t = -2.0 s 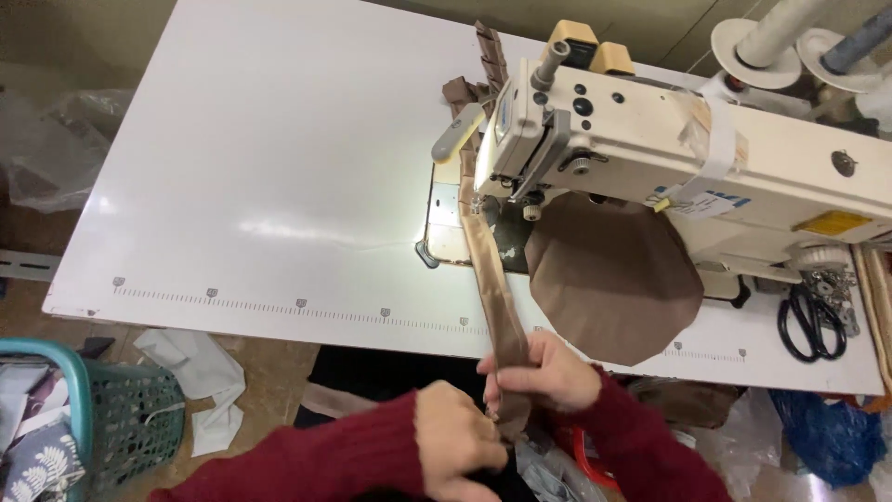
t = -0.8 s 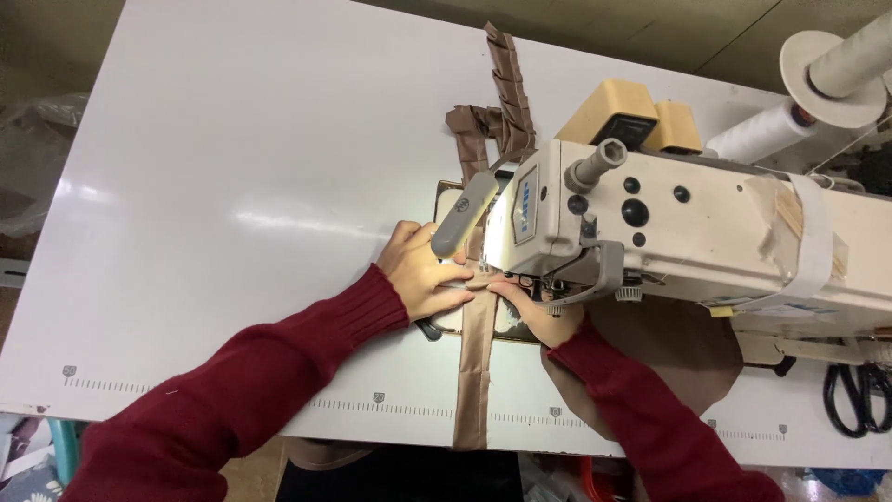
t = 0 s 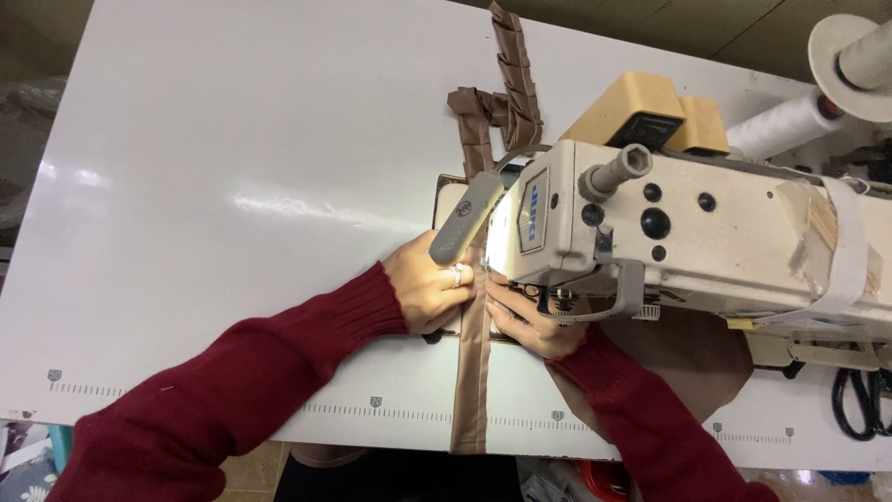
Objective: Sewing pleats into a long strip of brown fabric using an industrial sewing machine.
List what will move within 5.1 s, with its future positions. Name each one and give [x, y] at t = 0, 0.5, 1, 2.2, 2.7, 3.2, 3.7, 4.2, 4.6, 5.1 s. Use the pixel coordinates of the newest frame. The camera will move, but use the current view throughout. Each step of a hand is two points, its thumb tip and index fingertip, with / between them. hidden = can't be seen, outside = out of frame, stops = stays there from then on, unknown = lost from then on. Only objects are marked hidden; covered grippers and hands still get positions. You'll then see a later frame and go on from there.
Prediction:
long brown fabric strip: [477, 279] [482, 283] [483, 287] [478, 287] [475, 294] [475, 289] [478, 292] [478, 290] [477, 304] [473, 292]
left hand: [462, 300]/[469, 292] [478, 314]/[474, 272] [476, 277]/[468, 273] [477, 311]/[473, 278] [477, 277]/[473, 283] [456, 303]/[463, 300] [450, 428]/[462, 425] [429, 475]/[425, 479] [474, 343]/[471, 289] [467, 285]/[459, 284]
right hand: [488, 300]/[484, 284] [492, 282]/[498, 254] [517, 264]/[530, 242] [489, 290]/[492, 279] [490, 292]/[495, 291] [482, 303]/[487, 290] [500, 285]/[499, 278] [498, 299]/[499, 291] [486, 315]/[483, 294] [484, 298]/[483, 297]

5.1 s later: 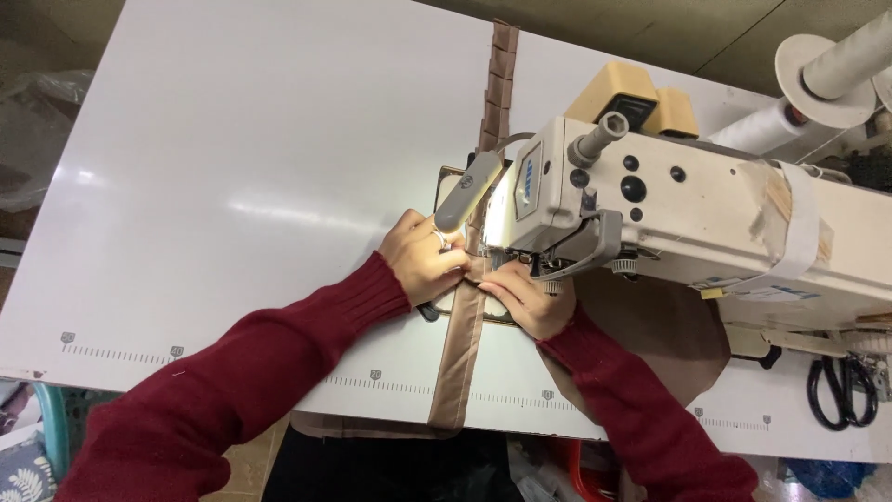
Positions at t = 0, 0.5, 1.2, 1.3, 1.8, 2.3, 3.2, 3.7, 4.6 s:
long brown fabric strip: [472, 273] [471, 275] [473, 270] [474, 271] [475, 275] [474, 271] [478, 281] [480, 295] [469, 283]
left hand: [467, 268]/[459, 266] [454, 277]/[457, 279] [471, 303]/[467, 261] [470, 297]/[465, 262] [476, 259]/[463, 264] [461, 299]/[464, 287] [470, 467]/[464, 469] outside [463, 310]/[463, 263]
right hand: [482, 279]/[482, 278] [479, 289]/[481, 275] [487, 277]/[484, 267] [488, 274]/[485, 268] [489, 274]/[488, 275] [483, 290]/[478, 282] [502, 275]/[501, 277] [483, 394]/[478, 375] [478, 298]/[480, 267]

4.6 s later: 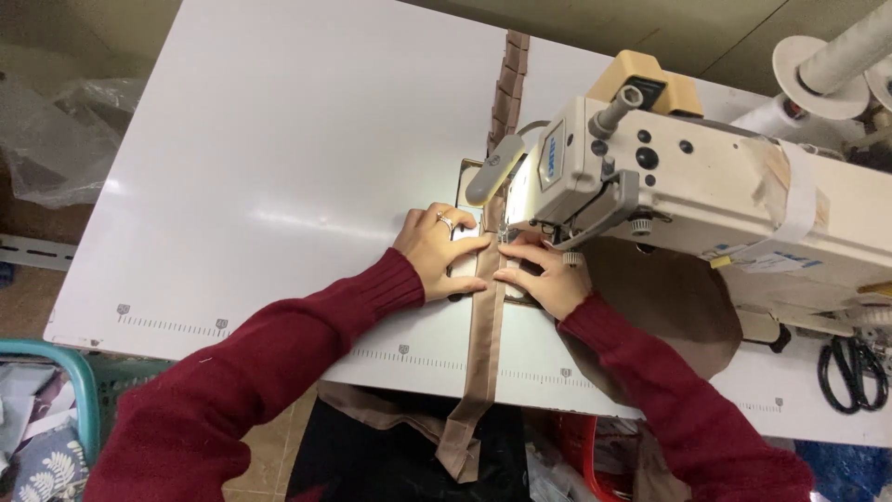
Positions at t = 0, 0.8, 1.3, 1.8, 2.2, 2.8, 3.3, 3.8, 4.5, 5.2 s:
long brown fabric strip: [489, 262] [493, 255] [494, 252] [495, 247] [495, 253] [499, 245] stops
left hand: [485, 286]/[484, 243] [489, 236]/[488, 244] [486, 247]/[490, 243] [496, 285]/[492, 242] [499, 245]/[495, 243] [494, 257]/[497, 238] [495, 257]/[490, 240] [480, 264]/[485, 261] [518, 404]/[500, 403] [498, 276]/[496, 247]
right hand: [497, 276]/[499, 247] [506, 261]/[504, 258] [502, 258]/[504, 240] [499, 247]/[497, 238] [501, 257]/[505, 255] [511, 258]/[508, 226] [502, 252]/[501, 246] [497, 264]/[501, 255] [509, 251]/[518, 265] [515, 254]/[504, 240]

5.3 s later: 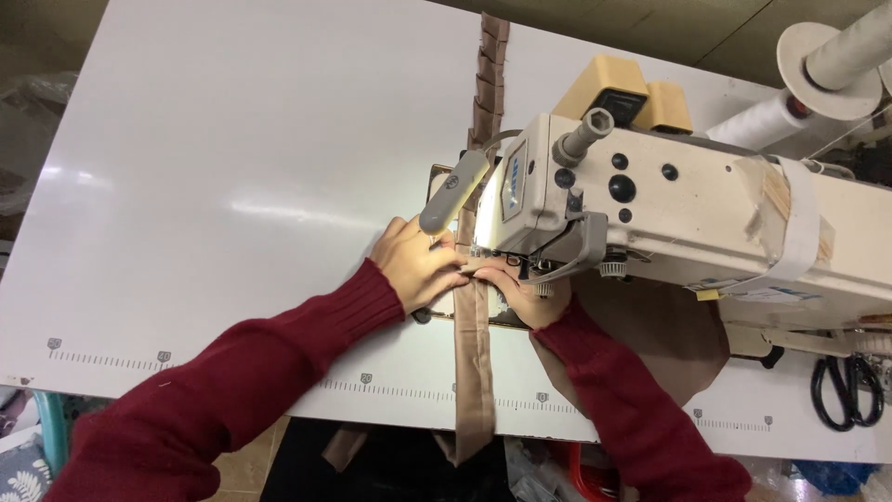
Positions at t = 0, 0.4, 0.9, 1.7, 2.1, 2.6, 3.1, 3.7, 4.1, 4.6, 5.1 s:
long brown fabric strip: [470, 262] [470, 255] [470, 255] [465, 244] [465, 245] [467, 243] [466, 240] [465, 240] [467, 249] stops
left hand: [464, 280]/[458, 262] [455, 278]/[455, 274] [460, 279]/[466, 257] [464, 276]/[459, 277] [453, 274]/[455, 271] [460, 299]/[461, 257] [463, 253]/[458, 260] [469, 303]/[455, 285] [488, 457]/[474, 462] [464, 318]/[464, 269] [459, 272]/[454, 262]
right hand: [477, 266]/[475, 254] [479, 283]/[479, 275] [471, 277]/[479, 251] [476, 280]/[471, 276] [474, 276]/[477, 259] [479, 283]/[479, 266] [487, 270]/[482, 268] [491, 264]/[480, 252] [490, 266]/[488, 260] [483, 289]/[476, 266] [483, 266]/[479, 262]

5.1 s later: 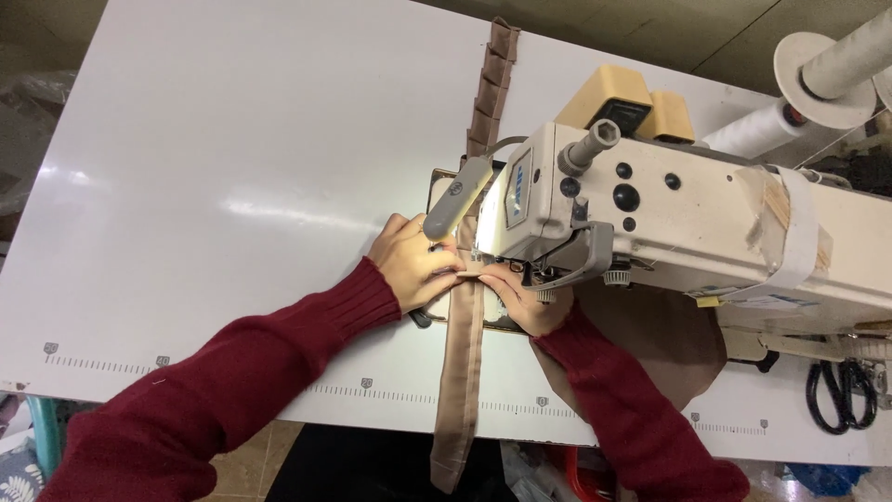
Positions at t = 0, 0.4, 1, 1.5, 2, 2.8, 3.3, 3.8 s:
long brown fabric strip: [468, 254] [470, 255] [471, 249] [472, 234] [469, 229] [471, 218] [471, 213] [472, 209]
left hand: [460, 277]/[456, 268] [457, 281]/[458, 284] [469, 310]/[469, 263] [467, 270]/[461, 268] [456, 285]/[453, 283] [467, 293]/[462, 265] [465, 268]/[459, 276] [452, 246]/[451, 245]
right hand: [485, 271]/[481, 268] [482, 282]/[480, 276] [490, 283]/[480, 251] [486, 274]/[482, 271] [476, 290]/[475, 272] [453, 273]/[477, 246] [484, 289]/[481, 268] [474, 286]/[475, 268]

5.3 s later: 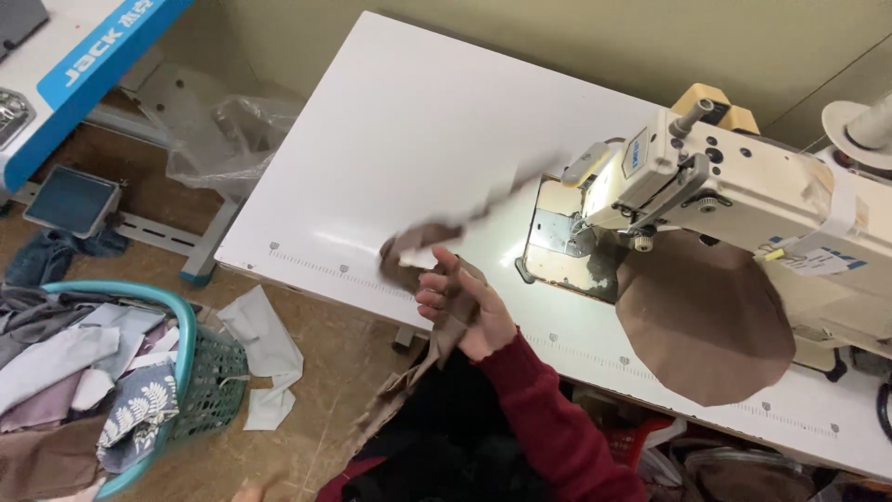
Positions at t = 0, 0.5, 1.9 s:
long brown fabric strip: [453, 300] [605, 427] [641, 449]
right hand: [460, 274]/[434, 261] [651, 421]/[630, 394] [774, 491]/[757, 491]

